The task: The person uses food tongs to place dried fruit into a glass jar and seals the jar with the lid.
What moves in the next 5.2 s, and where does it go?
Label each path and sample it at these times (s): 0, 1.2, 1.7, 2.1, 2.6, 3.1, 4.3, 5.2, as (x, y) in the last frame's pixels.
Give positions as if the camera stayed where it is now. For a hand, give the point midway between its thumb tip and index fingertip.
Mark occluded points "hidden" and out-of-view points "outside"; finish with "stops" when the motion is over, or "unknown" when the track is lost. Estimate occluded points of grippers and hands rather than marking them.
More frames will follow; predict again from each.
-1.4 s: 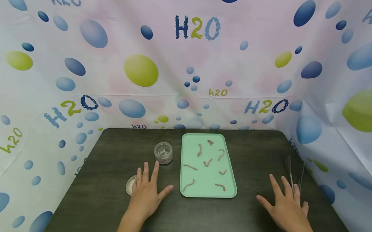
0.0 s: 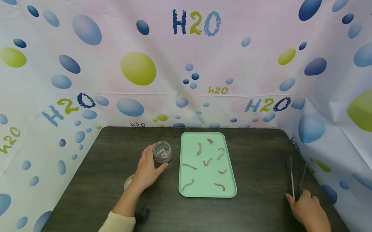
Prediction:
metal food tongs: (296, 179) hidden hidden hidden (269, 176) (251, 187) (240, 194) (232, 177)
pink dried fruit strip: (220, 186) (220, 186) (220, 186) (220, 186) (220, 186) (220, 186) (219, 186) (211, 166)

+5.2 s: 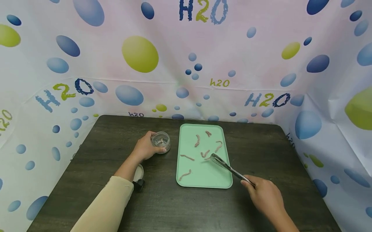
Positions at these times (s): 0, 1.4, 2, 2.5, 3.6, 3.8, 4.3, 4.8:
metal food tongs: (230, 169) (203, 150) (185, 145) (180, 143) (198, 141) (201, 143) (204, 157) (208, 164)
pink dried fruit strip: (209, 159) (184, 139) (166, 136) (161, 143) hidden hidden hidden hidden
right hand: (242, 181) (211, 161) (194, 153) (190, 152) (204, 154) (207, 155) (212, 166) (216, 172)

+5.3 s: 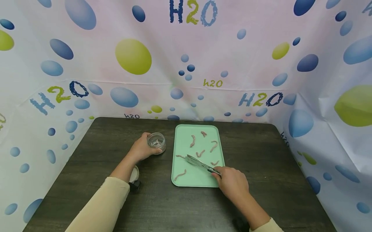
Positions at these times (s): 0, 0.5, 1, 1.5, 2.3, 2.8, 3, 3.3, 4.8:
metal food tongs: (203, 166) (203, 165) (203, 161) (196, 153) (186, 143) (176, 142) (175, 143) (172, 143) (195, 152)
pink dried fruit strip: (183, 157) (183, 157) (183, 152) (176, 145) (166, 137) (158, 137) (157, 137) (156, 142) hidden
right hand: (213, 173) (213, 174) (213, 169) (207, 164) (197, 154) (188, 153) (188, 153) (185, 153) (203, 160)

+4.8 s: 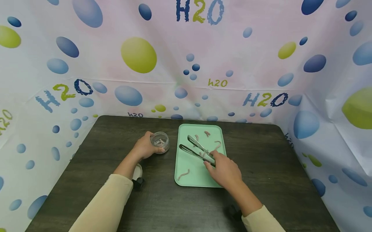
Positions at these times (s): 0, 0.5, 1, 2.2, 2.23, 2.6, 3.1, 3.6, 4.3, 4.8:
metal food tongs: (199, 151) (202, 163) (204, 175) (204, 173) (204, 173) (204, 168) (201, 163) (192, 156) (181, 143) (177, 142)
pink dried fruit strip: (184, 174) (184, 174) (184, 174) (184, 169) (184, 168) (185, 164) (182, 158) (173, 150) (163, 138) (160, 140)
right hand: (207, 160) (210, 171) (213, 178) (216, 181) (216, 181) (216, 179) (213, 174) (206, 168) (192, 155) (188, 154)

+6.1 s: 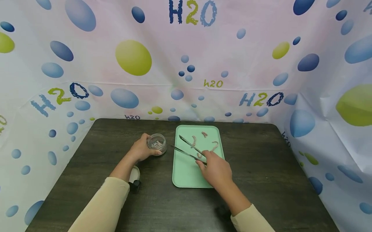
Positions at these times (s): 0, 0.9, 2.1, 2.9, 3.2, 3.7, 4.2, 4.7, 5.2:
metal food tongs: (191, 150) (217, 161) (229, 170) (229, 171) (230, 168) (225, 162) (214, 156) (198, 150) (183, 146)
short pink dried fruit strip: (216, 163) (216, 163) (216, 163) (217, 163) (217, 159) (212, 152) (201, 147) (186, 143) (172, 138)
right hand: (198, 159) (226, 170) (238, 180) (239, 185) (239, 183) (234, 177) (224, 170) (208, 165) (192, 157)

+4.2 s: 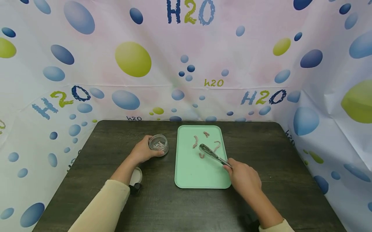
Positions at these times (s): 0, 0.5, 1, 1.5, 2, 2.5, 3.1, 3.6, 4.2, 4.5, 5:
metal food tongs: (216, 156) (199, 150) (185, 147) (175, 143) (179, 141) (187, 145) (201, 147) (213, 155) (216, 159) stops
short pink dried fruit strip: (202, 148) (186, 143) (173, 139) (163, 137) hidden hidden hidden hidden hidden hidden hidden
right hand: (226, 170) (210, 165) (194, 157) (185, 153) (187, 151) (194, 153) (208, 156) (221, 163) (225, 166) stops

